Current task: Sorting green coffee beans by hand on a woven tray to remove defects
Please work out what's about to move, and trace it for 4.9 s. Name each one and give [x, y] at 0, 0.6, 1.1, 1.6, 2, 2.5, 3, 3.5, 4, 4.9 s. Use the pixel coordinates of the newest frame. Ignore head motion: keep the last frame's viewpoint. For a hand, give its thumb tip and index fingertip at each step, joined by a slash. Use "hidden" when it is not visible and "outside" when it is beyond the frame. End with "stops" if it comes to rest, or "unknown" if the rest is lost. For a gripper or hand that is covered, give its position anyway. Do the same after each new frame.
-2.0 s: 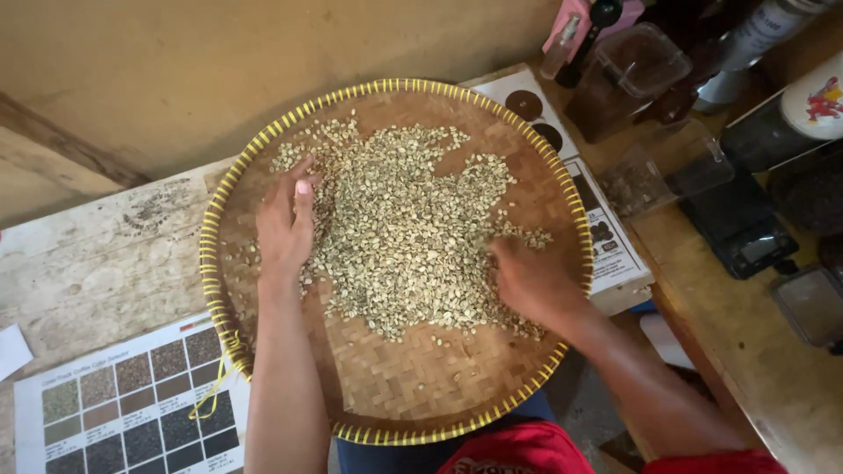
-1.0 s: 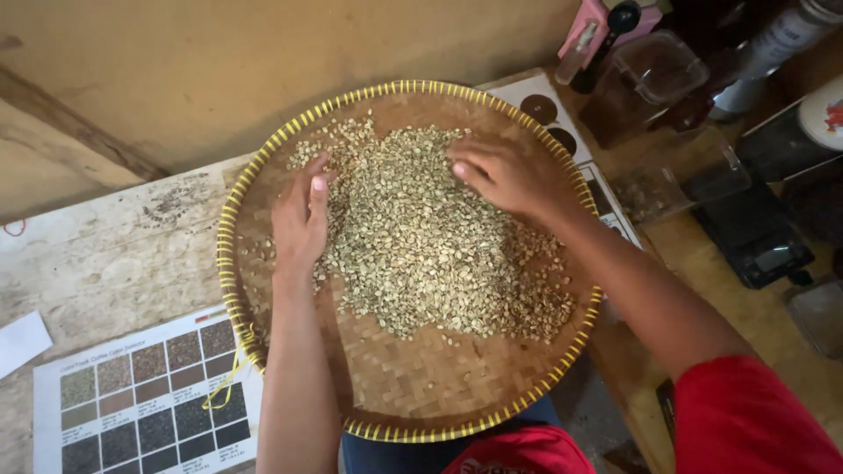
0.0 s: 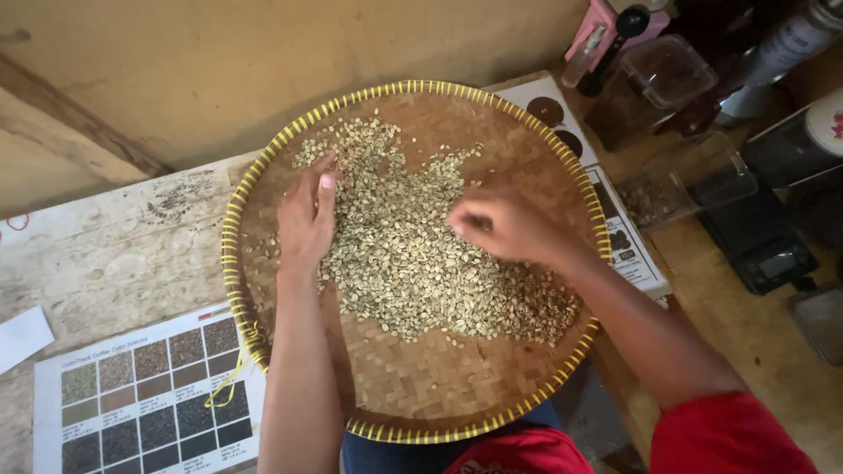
right hand: [458, 228]/[457, 230] [472, 272]/[465, 266] [479, 263]/[476, 268] [478, 256]/[480, 266] [469, 268]/[457, 265] [464, 266]/[455, 265] [528, 228]/[516, 230] [500, 265]/[490, 254] [496, 272]/[483, 263] [504, 248]/[503, 251]

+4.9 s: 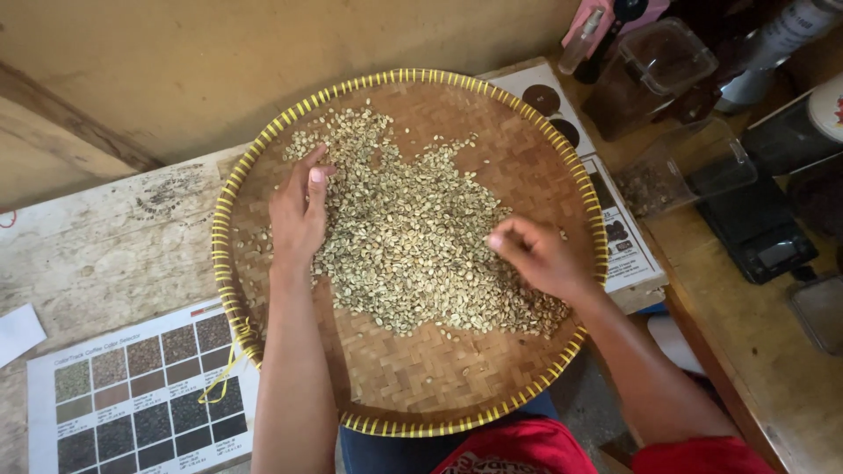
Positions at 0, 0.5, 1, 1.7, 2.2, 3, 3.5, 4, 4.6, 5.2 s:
pile of green coffee beans: [406, 233] [406, 233] [406, 233] [405, 230] [411, 235] [424, 241] [431, 234] [442, 241] [442, 241] [423, 225]
left hand: [318, 173]/[329, 147] [319, 175]/[330, 148] [318, 174]/[330, 148] [326, 168]/[323, 144] [402, 199]/[395, 177] [421, 237]/[431, 206] [405, 202]/[401, 167] [401, 196]/[396, 169] [394, 189]/[391, 168] [348, 178]/[351, 159]
right hand: [499, 240]/[498, 243] [440, 271]/[427, 260] [439, 259]/[423, 252] [438, 265]/[423, 254] [452, 231]/[443, 222] [474, 215]/[467, 207] [512, 215]/[508, 241] [709, 114]/[711, 140] [707, 112]/[696, 125] [389, 381]/[354, 339]

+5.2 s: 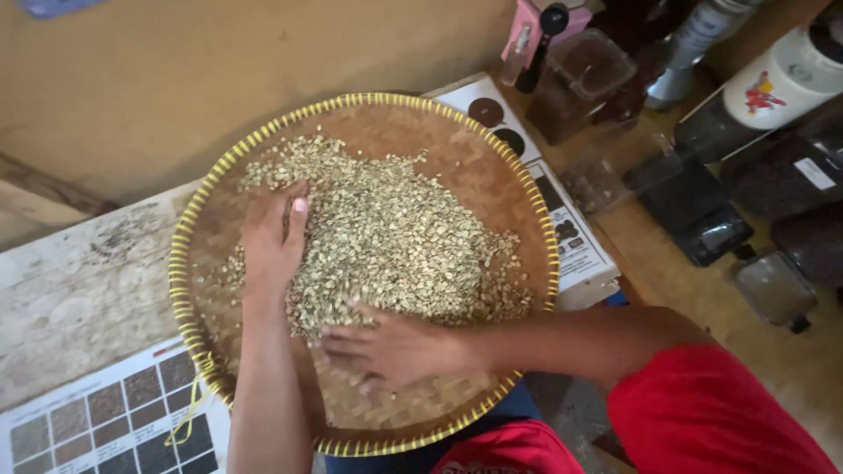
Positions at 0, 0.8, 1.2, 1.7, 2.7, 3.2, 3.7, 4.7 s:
pile of green coffee beans: [382, 240] [372, 229] [391, 220] [373, 238] [368, 233] [356, 233] stops
left hand: [300, 201]/[302, 182] [254, 198]/[262, 184] [254, 198]/[258, 182] [265, 197]/[268, 186] [272, 198]/[277, 185] [283, 197]/[284, 184] [358, 229]/[352, 218] [332, 207]/[328, 186]
right hand: [358, 398]/[320, 359] [294, 371]/[290, 347] [303, 246]/[298, 219] [399, 212]/[395, 187] [389, 294]/[363, 271] [396, 263]/[378, 250] [393, 259]/[388, 254] [379, 259]/[381, 257]

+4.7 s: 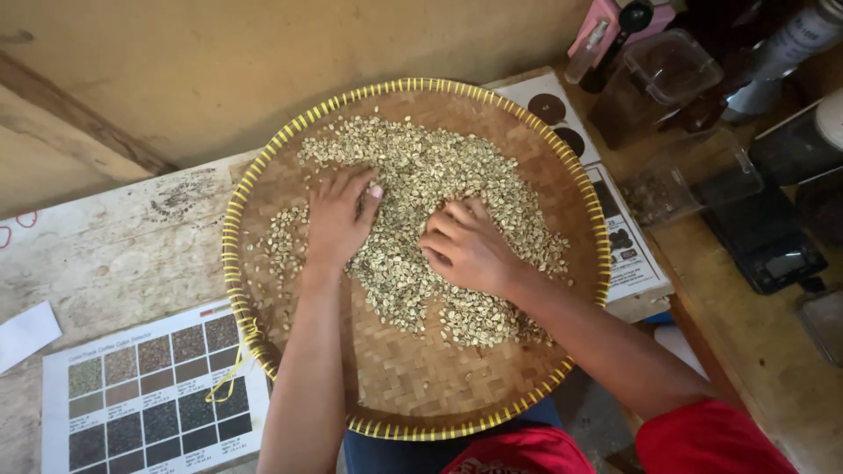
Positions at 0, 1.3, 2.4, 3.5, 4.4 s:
left hand: [383, 191]/[381, 171] [371, 184]/[372, 165] [367, 181]/[370, 162] stops
right hand: [425, 249]/[427, 247] [446, 222]/[436, 230] [416, 292]/[408, 300] [409, 309]/[414, 309] [408, 297]/[408, 302]

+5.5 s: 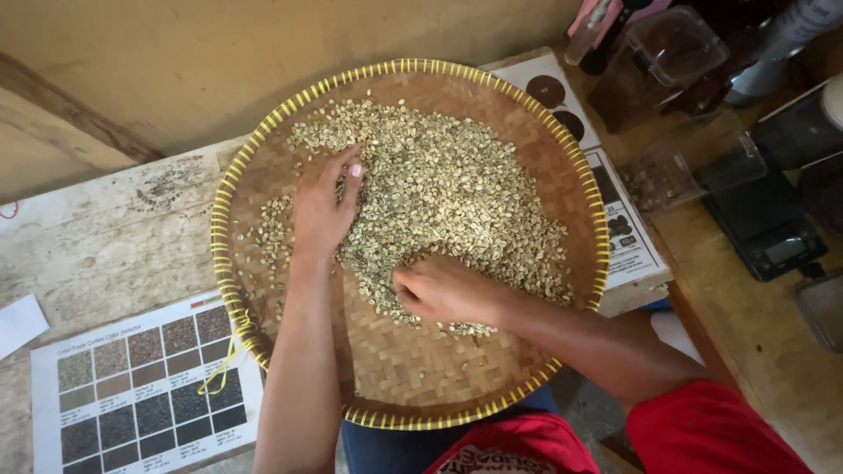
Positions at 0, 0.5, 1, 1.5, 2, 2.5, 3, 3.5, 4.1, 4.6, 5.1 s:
pile of green coffee beans: [423, 201] [423, 201] [423, 201] [423, 201] [423, 201] [423, 201] [423, 201] [423, 201] [423, 201] [425, 210] [442, 199]
left hand: [359, 168]/[360, 145] [356, 167]/[356, 146] [358, 167]/[357, 145] [356, 167]/[355, 146] [356, 165]/[356, 144] [357, 168]/[357, 148] [356, 167]/[356, 146] [361, 167]/[363, 144] [358, 165]/[358, 148] [306, 156]/[305, 138] [283, 154]/[283, 135]
right hand: [409, 296]/[408, 298] [406, 284]/[403, 288] [398, 308]/[397, 300] [405, 297]/[397, 295] [407, 299]/[406, 300] [418, 261]/[420, 267] [434, 249]/[397, 236] [568, 195]/[555, 215] [740, 92]/[709, 116] [384, 378]/[359, 358] [354, 246]/[349, 206]

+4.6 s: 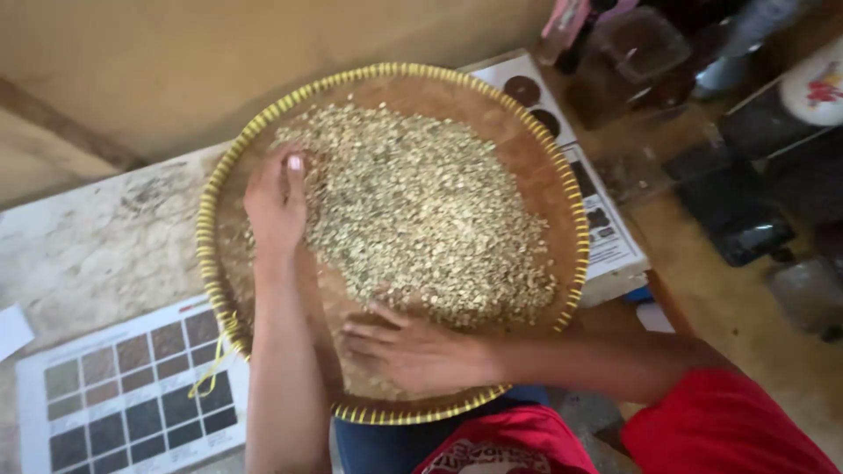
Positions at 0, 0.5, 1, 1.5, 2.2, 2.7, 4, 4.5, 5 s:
pile of green coffee beans: [415, 211] [433, 200] [425, 199] [432, 196] [428, 195] [425, 210] [408, 214] stops
left hand: [293, 157]/[292, 140] [270, 155]/[270, 136] [237, 160]/[244, 136] [250, 160]/[250, 136] [264, 157]/[266, 138] [285, 156]/[287, 138] [382, 189]/[377, 158] [363, 177]/[360, 152] [367, 177]/[365, 150]
right hand: [372, 374]/[348, 354] [343, 246]/[338, 206] [289, 299]/[288, 284] [301, 200]/[316, 165] [350, 274]/[338, 235] [379, 185]/[389, 154] [418, 217]/[418, 188] [412, 233]/[414, 231] [402, 249]/[396, 213]

